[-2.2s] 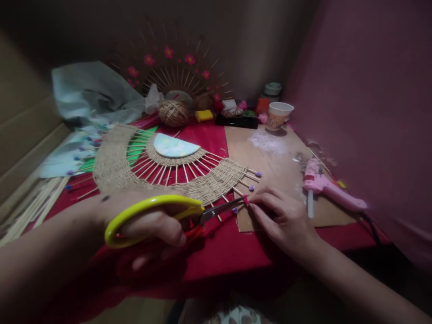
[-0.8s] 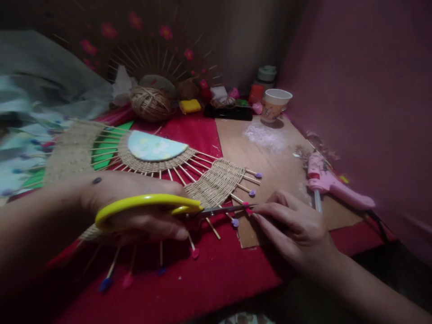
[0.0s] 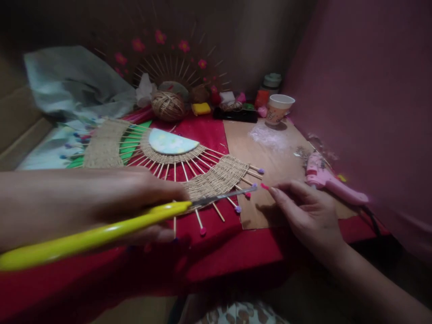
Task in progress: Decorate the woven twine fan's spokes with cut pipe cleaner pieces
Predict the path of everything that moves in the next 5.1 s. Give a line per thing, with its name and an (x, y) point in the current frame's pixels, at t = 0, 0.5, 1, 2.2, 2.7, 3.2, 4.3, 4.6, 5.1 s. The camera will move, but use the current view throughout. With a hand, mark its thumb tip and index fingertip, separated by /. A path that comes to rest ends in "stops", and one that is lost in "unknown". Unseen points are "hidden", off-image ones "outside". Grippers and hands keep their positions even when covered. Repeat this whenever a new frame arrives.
scissors with yellow and red handles: (72, 222) outside (4, 241) (50, 225) stops
pink pipe cleaner: (265, 186) (252, 200) (272, 192) (304, 179) (288, 156) (277, 166) (277, 168) (277, 168) (276, 174)
right hand: (272, 190)/(269, 195) (265, 211)/(253, 205) (275, 198)/(269, 198) (280, 179)/(273, 170) (275, 159)/(272, 159) (265, 173)/(262, 175) (261, 176)/(265, 174) (261, 176)/(264, 175) (268, 178)/(264, 179)

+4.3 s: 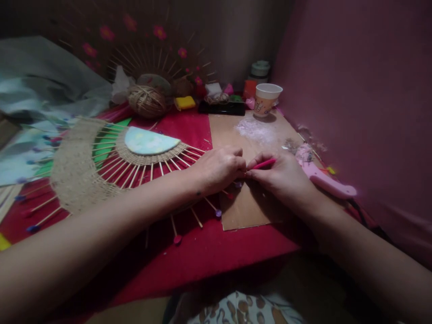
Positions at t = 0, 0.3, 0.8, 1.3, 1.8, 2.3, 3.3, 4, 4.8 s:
pink pipe cleaner: (262, 164) (261, 164) (260, 170) (257, 169) (259, 169) (253, 164) (247, 178) (249, 167) (248, 170)
woven twine fan: (136, 169) (136, 169) (136, 169) (135, 170) (134, 170) (132, 171) (130, 165) (127, 167) (127, 170)
left hand: (247, 173)/(241, 175) (248, 173)/(243, 177) (242, 173)/(241, 180) (246, 172)/(243, 179) (245, 170)/(242, 179) (242, 171)/(239, 179) (246, 157)/(240, 165) (248, 161)/(238, 169) (244, 168)/(235, 175)
right hand: (244, 174)/(248, 171) (244, 174)/(248, 172) (252, 175)/(247, 176) (252, 176)/(245, 173) (252, 176)/(246, 174) (251, 169)/(247, 173) (243, 161)/(250, 177) (239, 168)/(248, 178) (246, 171)/(252, 178)

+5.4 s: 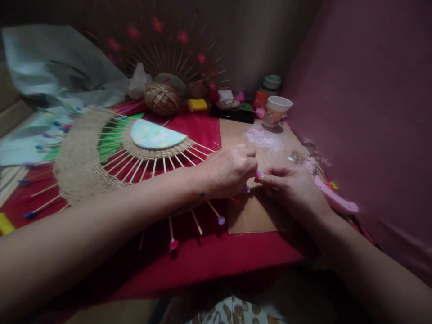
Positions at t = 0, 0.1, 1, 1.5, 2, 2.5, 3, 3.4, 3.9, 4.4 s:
pink pipe cleaner: (259, 176) (258, 177) (253, 183) (252, 184) (259, 181) (256, 184) (252, 184) (252, 186) (252, 183) (255, 182)
left hand: (255, 170)/(246, 177) (253, 174)/(245, 180) (254, 175)/(242, 184) (253, 178)/(247, 181) (256, 173)/(249, 179) (254, 175)/(249, 182) (251, 178)/(249, 184) (248, 180)/(248, 183) (252, 181)/(249, 183) (253, 181)/(249, 184)
right hand: (254, 175)/(263, 185) (255, 176)/(265, 188) (257, 189)/(254, 198) (259, 189)/(257, 201) (256, 174)/(262, 192) (251, 180)/(264, 194) (255, 185)/(254, 192) (252, 184)/(254, 196) (251, 185)/(257, 194) (255, 176)/(260, 196)

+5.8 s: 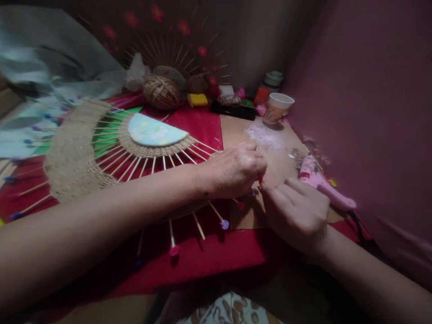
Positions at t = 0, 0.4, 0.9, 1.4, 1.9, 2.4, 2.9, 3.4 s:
pink pipe cleaner: (261, 181) (261, 181) (261, 181) (260, 181) (259, 181) (259, 179) (260, 191) (257, 183)
right hand: (265, 194)/(263, 202) (262, 178)/(270, 192) (260, 177)/(269, 190) (262, 182)/(260, 191) (259, 191)/(256, 192) (264, 198)/(257, 190) (256, 181)/(257, 197) (262, 186)/(260, 196)

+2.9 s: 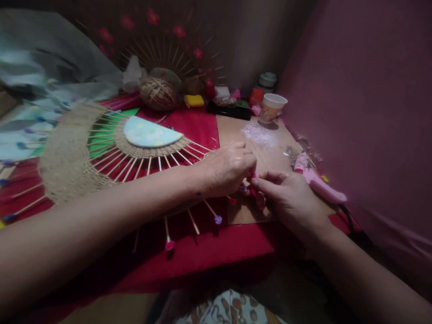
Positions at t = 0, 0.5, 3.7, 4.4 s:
woven twine fan: (135, 163) (134, 164) (147, 171) (147, 171)
left hand: (252, 172)/(248, 175) (248, 177)/(245, 180) (239, 234)/(211, 267) (243, 223)/(213, 237)
right hand: (251, 178)/(252, 193) (257, 182)/(255, 192) (258, 186)/(253, 189) (260, 187)/(254, 191)

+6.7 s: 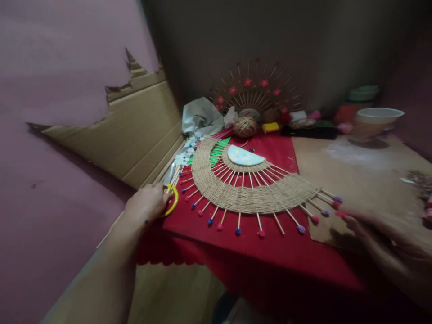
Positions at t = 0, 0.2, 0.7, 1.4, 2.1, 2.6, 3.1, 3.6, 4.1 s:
pink pipe cleaner: (342, 214) (337, 210) (297, 239) (295, 227) (278, 229) (281, 229) (281, 230) hidden hidden
left hand: (170, 192)/(162, 193) (180, 186)/(176, 184) (291, 240)/(297, 244) (263, 223)/(263, 230) (268, 224)/(264, 234) (271, 227)/(269, 237) (270, 227)/(271, 237) (286, 233)/(287, 231) (285, 229)/(289, 224)
right hand: (348, 225)/(340, 215) (350, 221)/(338, 211) (305, 242)/(298, 240) (302, 233)/(294, 233) (289, 229)/(283, 230) (288, 229)/(282, 229) (289, 228)/(286, 236) (295, 229)/(291, 233) (294, 228)/(289, 233)

